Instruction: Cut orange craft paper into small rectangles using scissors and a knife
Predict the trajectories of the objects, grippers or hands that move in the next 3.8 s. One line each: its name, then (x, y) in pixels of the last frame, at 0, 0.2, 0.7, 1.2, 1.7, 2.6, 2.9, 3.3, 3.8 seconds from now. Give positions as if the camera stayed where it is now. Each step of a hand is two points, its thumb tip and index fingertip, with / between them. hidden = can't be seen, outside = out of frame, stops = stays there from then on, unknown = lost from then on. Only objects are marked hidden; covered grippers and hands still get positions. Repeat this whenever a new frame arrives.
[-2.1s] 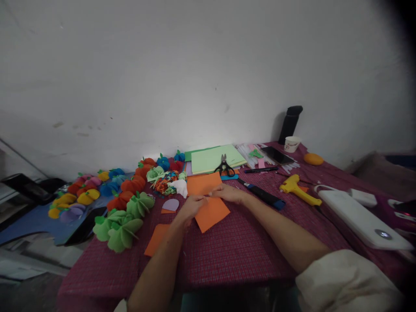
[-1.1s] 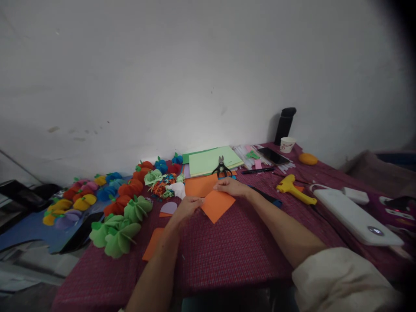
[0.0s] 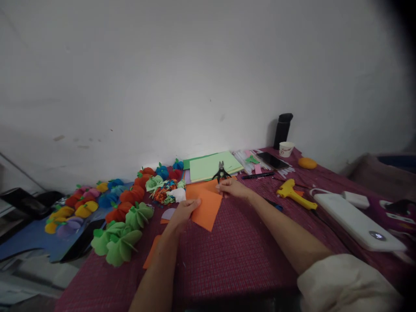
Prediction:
small folded orange paper piece: (207, 209) (200, 201) (200, 203) (199, 195) (196, 189) (197, 195) stops
left hand: (201, 201)/(205, 207) (194, 194)/(200, 195) (196, 197)/(199, 193) (192, 194)/(191, 193) (193, 194)/(193, 191) (192, 197)/(190, 188) (193, 197)/(190, 188) (192, 196)/(181, 185) (191, 197)/(183, 185)
right hand: (216, 187)/(219, 194) (209, 193)/(211, 203) (205, 205)/(214, 209) (208, 193)/(212, 198) (200, 199)/(202, 206) (206, 201)/(208, 205) (206, 196)/(205, 183) (206, 194)/(202, 183) (206, 195)/(202, 187)

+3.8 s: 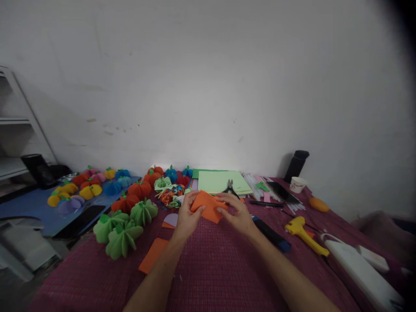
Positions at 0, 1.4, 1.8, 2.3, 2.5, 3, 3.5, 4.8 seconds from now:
small folded orange paper piece: (209, 206) (215, 223) (215, 224) (216, 221) (214, 218) (209, 211) (211, 209) (213, 227)
left hand: (205, 207)/(199, 193) (211, 211)/(211, 213) (210, 208)/(211, 212) (204, 205)/(209, 211) (203, 204)/(208, 209) (199, 201)/(202, 208) (204, 204)/(206, 205) (212, 212)/(211, 214)
right hand: (220, 209)/(217, 200) (217, 210)/(217, 203) (217, 210)/(217, 203) (219, 207)/(219, 201) (219, 208)/(218, 201) (217, 215)/(216, 208) (217, 219)/(213, 206) (229, 192)/(227, 189)

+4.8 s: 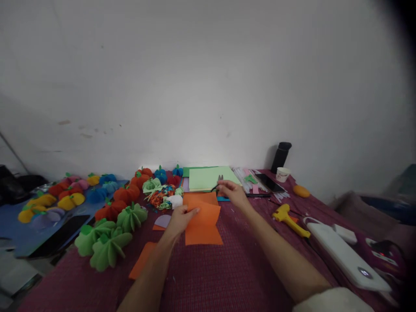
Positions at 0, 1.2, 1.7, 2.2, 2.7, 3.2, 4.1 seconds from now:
small folded orange paper piece: (203, 224) hidden (201, 232) (200, 232) (205, 239) stops
black-handled scissors: (220, 184) hidden (230, 158) (232, 173) (234, 222) (237, 226) (236, 227)
large orange paper sheet: (200, 198) hidden (209, 198) (210, 202) stops

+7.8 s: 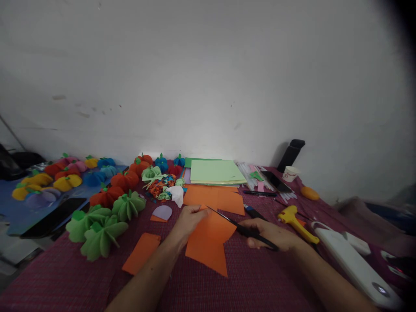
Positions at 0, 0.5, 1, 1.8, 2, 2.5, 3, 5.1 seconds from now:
small folded orange paper piece: hidden (211, 240) (211, 241) (211, 242) (212, 244) (212, 244) (210, 242) (185, 252)
black-handled scissors: (242, 229) (242, 229) (241, 229) (242, 229) (242, 229) (241, 229) (240, 216) (241, 185)
right hand: (248, 244)/(237, 239) (246, 245)/(235, 239) (245, 244)/(234, 237) (250, 247)/(234, 235) (249, 246)/(231, 234) (246, 245)/(232, 236) (243, 230)/(241, 230) (243, 202)/(241, 185)

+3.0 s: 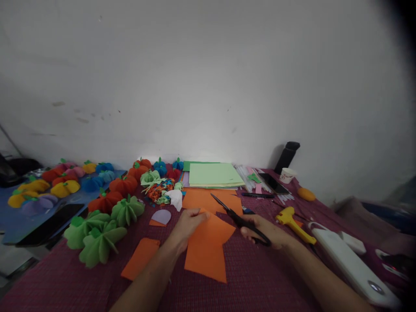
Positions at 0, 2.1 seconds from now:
small folded orange paper piece: (209, 244) (184, 255)
black-handled scissors: (238, 218) (238, 187)
left hand: (212, 214)/(210, 221) (201, 222)/(198, 227)
right hand: (242, 232)/(239, 232) (240, 204)/(238, 187)

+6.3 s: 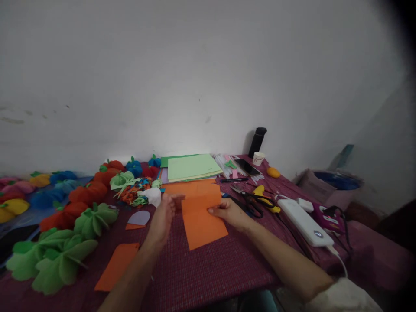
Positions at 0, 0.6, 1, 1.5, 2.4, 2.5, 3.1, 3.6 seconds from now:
small folded orange paper piece: (203, 218) (201, 234) (197, 242) (209, 250) (211, 255) (211, 253) (213, 253) (207, 252)
right hand: (210, 213)/(203, 210) (217, 213)/(207, 208) (205, 226)/(208, 234) (222, 242)/(227, 252) (223, 269)/(215, 245) (227, 273)/(218, 246) (238, 218)/(235, 209) (239, 212)/(232, 200)

